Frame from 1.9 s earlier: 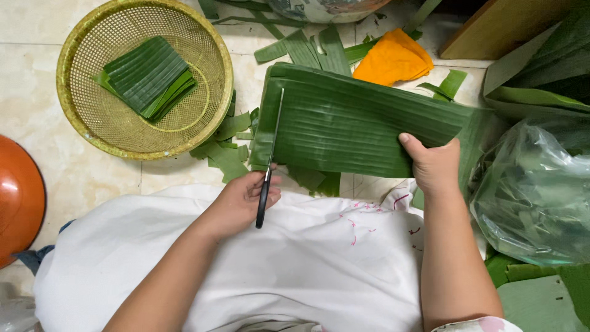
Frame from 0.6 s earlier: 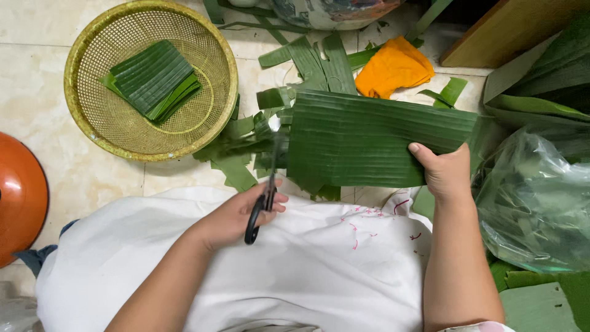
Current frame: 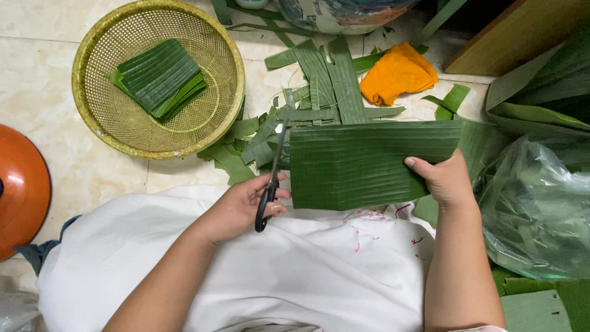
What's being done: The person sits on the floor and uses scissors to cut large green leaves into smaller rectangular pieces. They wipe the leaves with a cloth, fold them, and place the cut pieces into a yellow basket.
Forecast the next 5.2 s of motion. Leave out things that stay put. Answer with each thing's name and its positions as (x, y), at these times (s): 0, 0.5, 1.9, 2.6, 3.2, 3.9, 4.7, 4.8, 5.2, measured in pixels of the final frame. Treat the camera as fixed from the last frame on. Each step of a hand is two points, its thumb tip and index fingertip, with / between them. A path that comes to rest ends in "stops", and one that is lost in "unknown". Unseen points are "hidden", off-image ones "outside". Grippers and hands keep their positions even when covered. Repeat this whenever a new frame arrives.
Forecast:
black-handled scissors: (275, 173) (317, 203) (321, 179) (319, 194) (318, 207) stops
stack of wide dark green banana leaves: (369, 163) (332, 130) (323, 152) (365, 161) (296, 151) (301, 133) (299, 169) (294, 164) (314, 163)
left hand: (278, 210)/(283, 176) (311, 234)/(316, 211) (324, 199)/(323, 187) (316, 221)/(314, 203) (286, 151)/(272, 140) (285, 169)/(266, 130) (261, 171)/(257, 153) (258, 165)/(253, 149) (272, 171)/(272, 158)
right hand: (402, 160)/(418, 136) (363, 137)/(370, 145) (347, 153)/(351, 152) (362, 159)/(372, 160) (305, 156)/(319, 151) (329, 160)/(343, 128) (408, 144)/(389, 157) (437, 138)/(417, 148) (368, 155)/(354, 179)

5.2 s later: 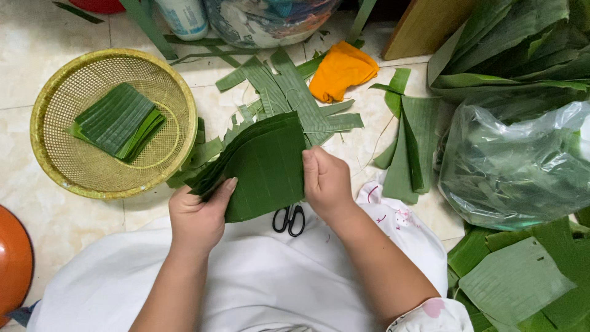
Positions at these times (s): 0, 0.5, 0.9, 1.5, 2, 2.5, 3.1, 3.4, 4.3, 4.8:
stack of wide dark green banana leaves: (258, 168) (260, 172) (224, 153) (121, 123) (120, 110) (125, 119) stops
stack of narrow banana leaves: (411, 148) (411, 148) (411, 148) (411, 148) (411, 148) (414, 149) (342, 125) (290, 157) (288, 174) (298, 171)
left hand: (229, 184)/(226, 172) (240, 174)/(238, 165) (202, 160)/(196, 151) (114, 140)/(90, 146) (155, 132)/(96, 120) (139, 159)/(93, 149) (283, 159)/(279, 150) (272, 154)/(272, 151) (270, 145)/(268, 148) (289, 162)/(280, 154)
right hand: (312, 149)/(307, 175) (294, 162)/(284, 153) (299, 146)/(295, 161) (281, 176)/(282, 165) (279, 190)/(280, 183) (426, 142)/(440, 139) (330, 139)/(337, 132) (295, 167)/(302, 162) (314, 145)/(306, 145) (287, 144)/(309, 146)

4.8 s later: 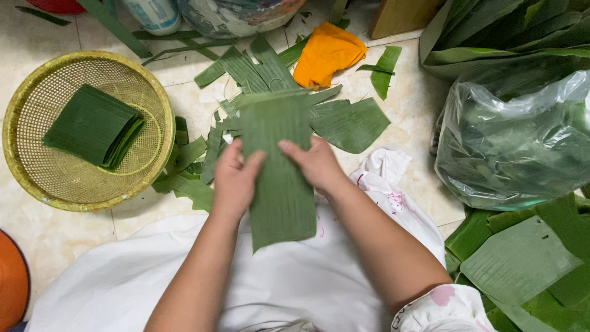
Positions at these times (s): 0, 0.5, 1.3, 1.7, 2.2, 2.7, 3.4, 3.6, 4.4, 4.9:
black-handled scissors: hidden (288, 198) (224, 175) (228, 175) (220, 141) (312, 182) (267, 187) (265, 186) (268, 178) (271, 193)
stack of narrow banana leaves: (278, 169) (316, 141) (288, 175) (285, 181) (285, 184) (254, 131) (272, 145) (271, 147) (271, 154) (275, 153)
left hand: (271, 159)/(262, 150) (289, 223)/(280, 196) (207, 199)/(220, 169) (221, 198)/(234, 170) (249, 163)/(230, 138) (302, 180)/(310, 169) (274, 204)/(274, 197) (272, 202)/(273, 195) (276, 191)/(278, 185) (233, 164)/(226, 162)
right hand: (266, 141)/(293, 140) (319, 121)/(323, 124) (290, 159)/(293, 159) (283, 169)/(285, 166) (278, 164)/(282, 162) (290, 142)/(294, 148) (306, 142)/(310, 143) (304, 143)/(309, 142) (300, 150)/(307, 145) (304, 149)/(313, 145)

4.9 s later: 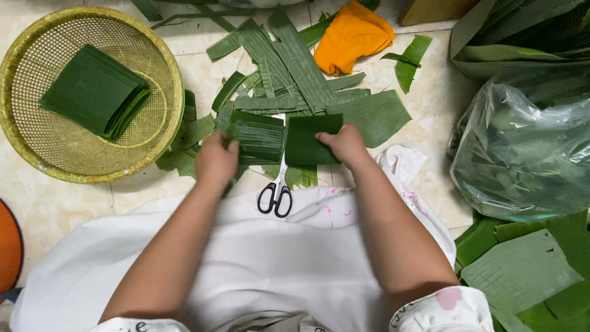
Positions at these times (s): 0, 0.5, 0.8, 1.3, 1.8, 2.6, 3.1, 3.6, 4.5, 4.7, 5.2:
black-handled scissors: (280, 180) (280, 180) (280, 180) (280, 180) (280, 180) (280, 180) (280, 180) (280, 180) (285, 177) (278, 172) (244, 168)
stack of narrow banana leaves: (288, 139) (279, 130) (283, 140) (295, 130) (294, 123) (291, 133) (171, 82) (102, 90) (92, 93) stops
single tapered banana leaf piece: (374, 116) (374, 116) (374, 116) (374, 116) (374, 116) (374, 116) (374, 116) (371, 116) (341, 115) (333, 140) (312, 180)
left hand: (240, 146)/(233, 143) (236, 126)/(231, 111) (258, 133)/(253, 121) (277, 154)/(274, 134) (262, 140)/(258, 124) (267, 132)/(268, 121) (144, 96)/(137, 93) (95, 108)/(69, 120) (285, 203)/(276, 176) (272, 194)/(275, 180) (231, 193)/(244, 163)
right hand: (316, 137)/(325, 133) (315, 129)/(316, 129) (296, 126)/(299, 127) (309, 120)/(309, 122) (319, 109)/(314, 115) (305, 122)/(303, 118) (326, 140)/(325, 140) (370, 131)/(409, 128) (364, 110)/(365, 100) (354, 115)/(348, 118) (318, 145)/(322, 157)

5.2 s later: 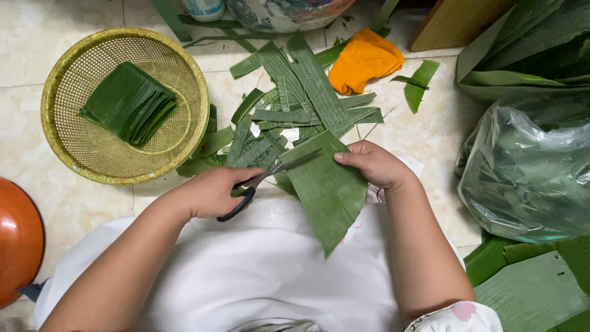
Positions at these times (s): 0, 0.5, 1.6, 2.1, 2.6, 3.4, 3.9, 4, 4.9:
black-handled scissors: (263, 175) (269, 176) (317, 187) (280, 187) (277, 189) (261, 174) stops
single tapered banana leaf piece: (327, 187) (323, 192) (308, 155) (309, 141) (307, 143) (272, 157) (123, 98) (123, 97) (86, 69)
left hand: (249, 198)/(261, 171) (258, 197)/(268, 173) (313, 211)/(314, 190) (287, 209)/(287, 193) (287, 206)/(285, 190) (243, 166)/(241, 161) (118, 122)/(105, 129) (120, 121)/(105, 129) outside
right hand: (332, 157)/(335, 168) (328, 164)/(329, 175) (320, 153)/(322, 153) (327, 141)/(328, 148) (325, 141)/(327, 149) (321, 149)/(306, 158) (303, 174)/(326, 146) (303, 174)/(326, 145) (298, 178)/(324, 143)

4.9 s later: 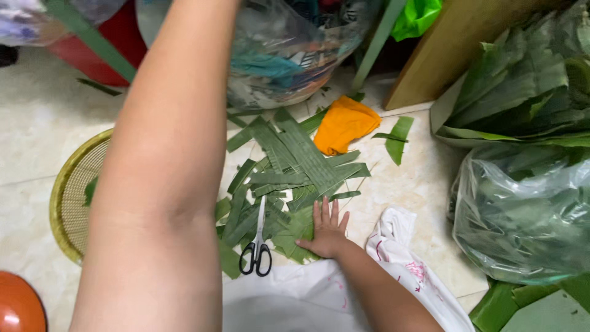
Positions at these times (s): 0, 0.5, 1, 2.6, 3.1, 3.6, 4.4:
left hand: (243, 37)/(215, 0) (248, 87)/(233, 65) (255, 78)/(240, 52) unknown
right hand: (294, 242)/(316, 203) (293, 243)/(316, 202) (294, 245)/(316, 203) outside outside outside outside

